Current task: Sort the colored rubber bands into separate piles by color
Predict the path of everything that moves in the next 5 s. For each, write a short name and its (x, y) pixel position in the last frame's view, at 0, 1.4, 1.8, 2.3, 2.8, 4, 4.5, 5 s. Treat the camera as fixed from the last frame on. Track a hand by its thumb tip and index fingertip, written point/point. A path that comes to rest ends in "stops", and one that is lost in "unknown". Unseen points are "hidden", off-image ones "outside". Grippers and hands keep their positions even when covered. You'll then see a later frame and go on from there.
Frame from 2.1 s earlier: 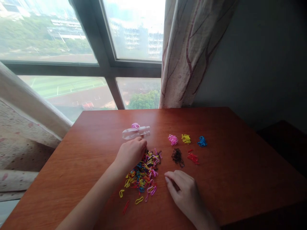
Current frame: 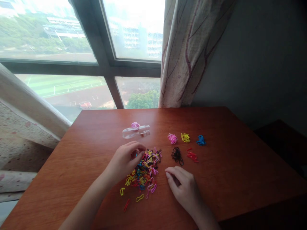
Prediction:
left hand: (142, 152)/(145, 153) (133, 157)/(135, 158) (132, 157)/(134, 158) (143, 155)/(145, 156) (137, 156)/(141, 156) (132, 154)/(135, 154) stops
right hand: (170, 174)/(165, 174) (161, 173)/(159, 178) (161, 173)/(159, 176) (163, 171)/(161, 175) (159, 180)/(156, 183) (143, 153)/(144, 154) (144, 151)/(145, 154) (156, 152)/(154, 155)

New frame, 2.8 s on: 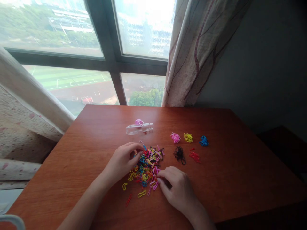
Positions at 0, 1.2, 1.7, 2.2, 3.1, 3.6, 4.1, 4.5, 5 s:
red rubber band: hidden hidden hidden (156, 149) (191, 154) hidden hidden hidden hidden
left hand: (140, 153)/(144, 153) (135, 150)/(138, 151) (136, 150)/(138, 150) (136, 150)/(138, 151) (137, 151)/(139, 151) (130, 148)/(131, 148) (128, 154)/(128, 157) (129, 154)/(129, 156) (139, 157)/(140, 159)
right hand: (160, 178)/(158, 181) (146, 150)/(147, 151) (147, 148)/(147, 151) (159, 149)/(157, 152) (194, 150)/(191, 151) (169, 168)/(165, 170) stops

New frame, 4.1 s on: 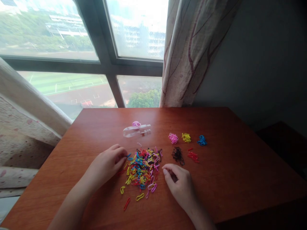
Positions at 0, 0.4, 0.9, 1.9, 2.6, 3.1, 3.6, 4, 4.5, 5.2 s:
pink rubber band: hidden hidden hidden hidden hidden hidden (156, 148) (162, 142) (172, 135) hidden
left hand: (126, 157)/(126, 160) (127, 157)/(127, 159) (136, 160)/(137, 162) (141, 161)/(145, 162) (135, 155)/(139, 154) (139, 145)/(142, 145) (156, 146)/(156, 148) (160, 143)/(159, 144) (168, 135)/(170, 135) (132, 154)/(135, 154)
right hand: (167, 170)/(162, 172) (166, 171)/(162, 172) (166, 171)/(161, 172) (203, 143)/(202, 144) (182, 161)/(177, 160) (168, 170)/(163, 171) (168, 170)/(163, 170) (168, 170)/(163, 170) (169, 170)/(163, 170) (166, 171)/(161, 171)

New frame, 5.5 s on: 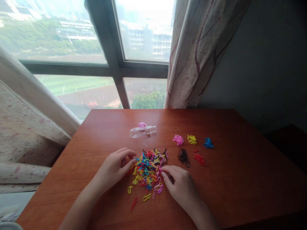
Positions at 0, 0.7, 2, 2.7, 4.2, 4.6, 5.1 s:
yellow rubber band: hidden hidden (144, 176) (153, 179) (196, 140) hidden hidden
left hand: (135, 160)/(136, 159) (146, 170)/(149, 168) (137, 160)/(140, 160) (137, 161)/(140, 160) (142, 164)/(147, 165) stops
right hand: (165, 173)/(160, 173) (161, 177)/(157, 166) (148, 177)/(147, 180) (157, 178)/(155, 185) (198, 140)/(197, 140) (193, 148)/(191, 148) (170, 175)/(165, 176)

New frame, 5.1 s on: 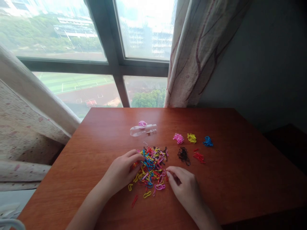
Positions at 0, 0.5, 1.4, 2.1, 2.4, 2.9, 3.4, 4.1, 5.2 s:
blue rubber band: hidden hidden (166, 170) (213, 140) (211, 141) hidden hidden hidden hidden
brown rubber band: hidden hidden hidden hidden hidden hidden hidden (179, 134) (169, 140)
left hand: (140, 163)/(145, 163) (141, 163)/(145, 164) (161, 169)/(164, 172) (139, 159)/(143, 159) (139, 158)/(142, 158) (139, 159)/(142, 158) (138, 159)/(140, 160) (177, 135)/(179, 135) (167, 142)/(169, 143)
right hand: (170, 172)/(165, 174) (169, 174)/(164, 175) (170, 173)/(166, 169) (217, 143)/(216, 142) (213, 142)/(213, 141) (184, 161)/(180, 161) (176, 167)/(171, 168) stops

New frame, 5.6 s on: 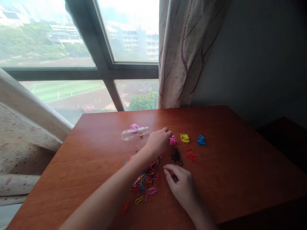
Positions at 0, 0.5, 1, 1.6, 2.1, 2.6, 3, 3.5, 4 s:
brown rubber band: (172, 135) (172, 136) (176, 152) hidden hidden hidden hidden hidden hidden
left hand: (168, 139)/(170, 138) (168, 138)/(170, 138) (172, 154)/(174, 154) (141, 156)/(144, 155) (115, 201)/(127, 179) (131, 184)/(133, 185) (136, 176)/(142, 174) (131, 173)/(136, 172) (131, 174)/(136, 173)
right hand: (168, 171)/(163, 170) (168, 171)/(163, 170) (168, 170)/(162, 171) (167, 171)/(162, 171) (165, 173)/(161, 174) (165, 173)/(161, 174) (161, 177)/(157, 177) (148, 195)/(143, 197) (149, 194)/(145, 200)

